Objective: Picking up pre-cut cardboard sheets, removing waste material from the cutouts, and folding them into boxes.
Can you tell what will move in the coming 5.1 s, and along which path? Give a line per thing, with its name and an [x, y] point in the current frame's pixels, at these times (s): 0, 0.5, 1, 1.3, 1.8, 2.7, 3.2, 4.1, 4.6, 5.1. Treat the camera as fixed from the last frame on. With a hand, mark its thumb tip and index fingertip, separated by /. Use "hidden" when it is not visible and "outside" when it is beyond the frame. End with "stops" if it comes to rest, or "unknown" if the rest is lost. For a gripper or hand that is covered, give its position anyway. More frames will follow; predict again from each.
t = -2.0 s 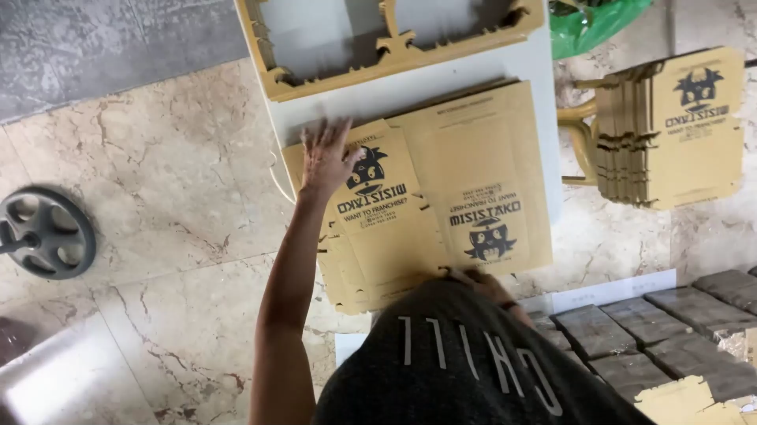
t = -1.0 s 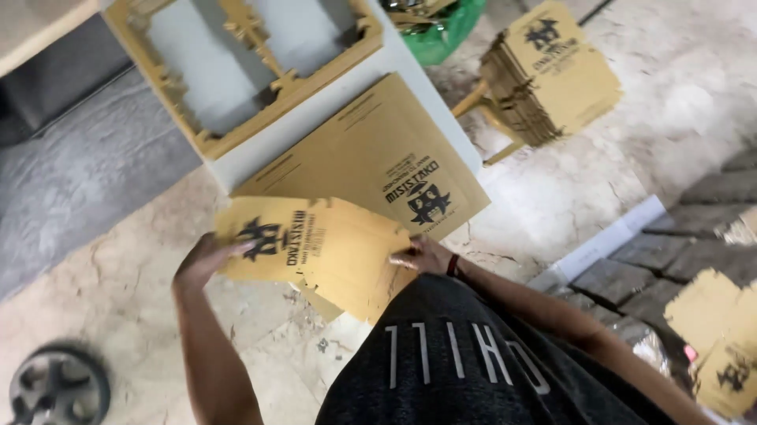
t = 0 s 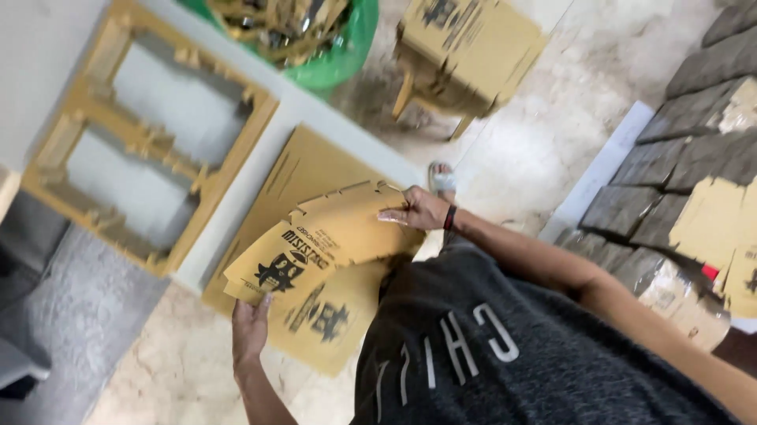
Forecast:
bundle of cut cardboard box blanks: [322, 240] [481, 49] [466, 32] stops
batch of printed pre-cut cardboard sheets: [313, 242] [313, 242] [313, 242] [313, 242] [313, 242] [302, 259] [302, 255] [309, 251] [313, 261] [305, 264]
left hand: [268, 292]/[261, 310] [413, 32]/[397, 10] [422, 13]/outside [415, 24]/[405, 19] [420, 54]/[404, 23] [294, 367]/[277, 365] [311, 352]/[279, 376] [299, 363]/[286, 361] [307, 382]/[292, 377] [346, 294]/[311, 285]
right hand: [385, 220]/[412, 216] [558, 35]/[573, 15] [523, 47]/[535, 65] [508, 47]/[521, 61] [514, 86]/[517, 92] [401, 212]/[410, 203] [409, 212]/[411, 195] [393, 219]/[402, 221] [399, 237]/[412, 242] [396, 268]/[403, 271]

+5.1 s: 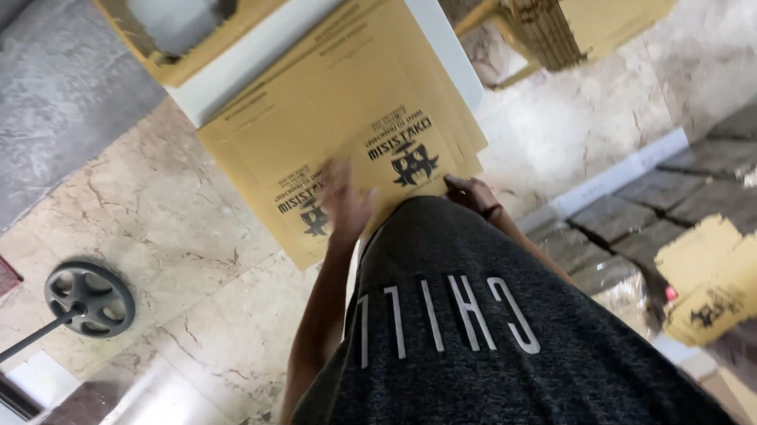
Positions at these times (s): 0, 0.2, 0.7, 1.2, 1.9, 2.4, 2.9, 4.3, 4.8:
batch of printed pre-cut cardboard sheets: [339, 136] [336, 142] [342, 135] [343, 133] [336, 151] [336, 154] [336, 153] [329, 142] [333, 140]
left hand: [375, 182]/[345, 157] [431, 180]/[432, 128] [421, 164]/[440, 120] [427, 167]/[441, 116] [426, 133]/[403, 71] [428, 97]/[384, 61] [425, 96]/[382, 55] [414, 112]/[413, 71] [369, 36]/outside
right hand: [439, 175]/[440, 182] [442, 178]/[451, 185] [439, 181]/[454, 189] [451, 171]/[451, 179] [435, 103]/[428, 120] [437, 109]/[435, 123] [441, 100]/[441, 124] [399, 52]/[422, 72] [388, 27]/[401, 49]

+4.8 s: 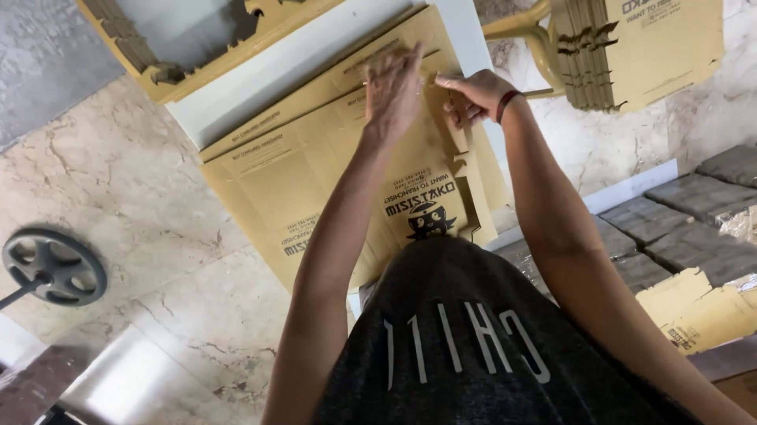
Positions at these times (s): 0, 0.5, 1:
left hand: [407, 75]/[422, 37] [433, 85]/[420, 79] [422, 84]/[418, 85]

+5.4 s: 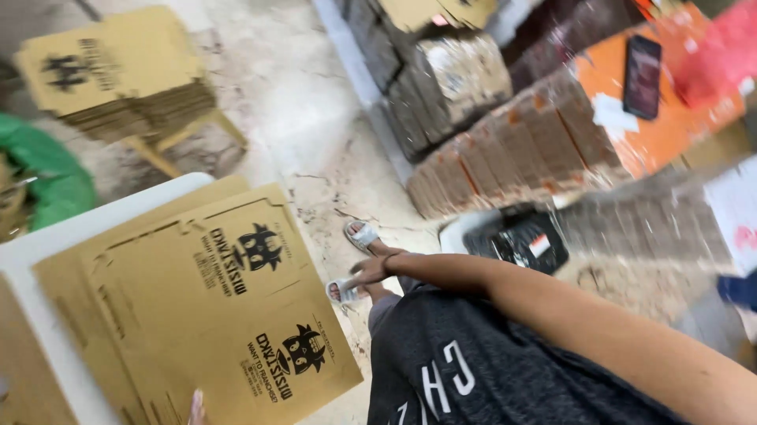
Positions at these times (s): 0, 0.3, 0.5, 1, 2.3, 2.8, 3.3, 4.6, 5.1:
batch of printed pre-cut cardboard sheets: hidden [221, 315] [242, 319] [283, 310] [248, 295] [226, 306] [233, 307] [255, 306] [259, 299]
right hand: [341, 286]/[350, 273] [326, 312]/[336, 301] [329, 312]/[340, 306] [349, 277]/[350, 270] [302, 221]/[300, 215] [287, 215]/[295, 212] [303, 226]/[316, 217] [290, 176]/[280, 169] [332, 220]/[335, 218]

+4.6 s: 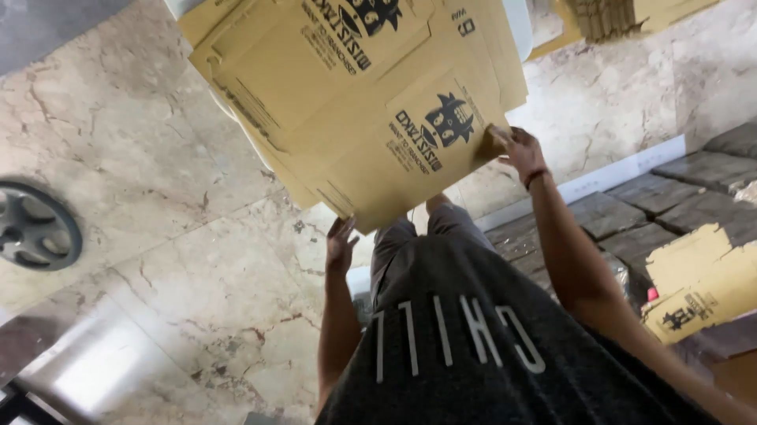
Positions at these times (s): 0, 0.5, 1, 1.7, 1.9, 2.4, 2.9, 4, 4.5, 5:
batch of printed pre-cut cardboard sheets: [352, 94] [367, 111] [351, 88] [354, 108] [356, 107] [363, 86] [356, 92] [333, 73] stops
left hand: [350, 222]/[344, 209] [285, 207]/[260, 183] [296, 104]/[267, 39] [381, 160]/[328, 94] [372, 157]/[331, 93] [285, 173]/[251, 174] [289, 209]/[298, 219] [234, 141]/[274, 148] [234, 134]/[277, 147] [235, 123]/[272, 142]
right hand: [503, 139]/[510, 125] [452, 192]/[451, 192] [360, 178]/[364, 184] [373, 173]/[381, 194] [370, 175]/[374, 201] [355, 219]/[384, 221] [342, 204]/[347, 210] [256, 137]/[290, 149] [256, 127]/[283, 142] [253, 119]/[285, 129]

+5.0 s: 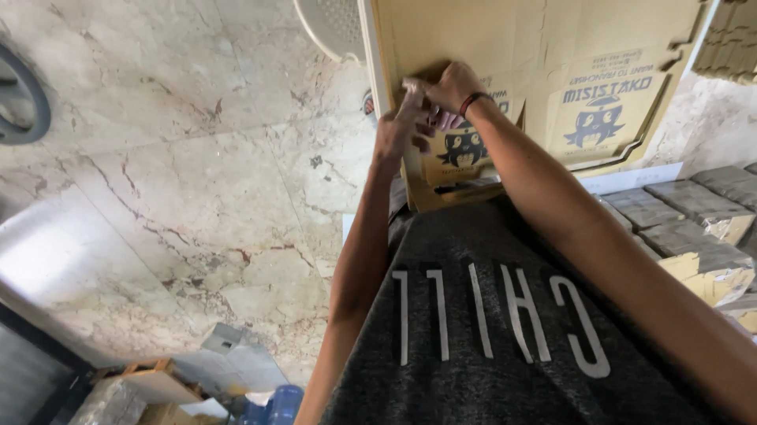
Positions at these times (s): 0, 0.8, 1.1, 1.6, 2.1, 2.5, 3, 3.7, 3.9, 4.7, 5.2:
batch of printed pre-cut cardboard sheets: [532, 71] [534, 62] [531, 56] [517, 61] [514, 57] [535, 79] [547, 60] [546, 59] [551, 58] [557, 56] [557, 54]
left hand: [414, 92]/[431, 116] [401, 67]/[421, 94] [400, 73]/[423, 97] [398, 82]/[409, 87] [419, 167]/[428, 161] [445, 163]/[457, 155] [412, 200]/[397, 197] [496, 64]/outside [496, 63]/outside [484, 76]/outside [502, 69]/[503, 23]
right hand: [405, 81]/[437, 102] [406, 93]/[427, 116] [389, 59]/[405, 65] [393, 63]/[408, 71] [549, 123]/[554, 150] [556, 103]/[545, 138] [544, 105]/[528, 134] [538, 100]/[525, 130] [539, 100]/[526, 131] [573, 81]/[558, 103] [559, 92]/[549, 119]

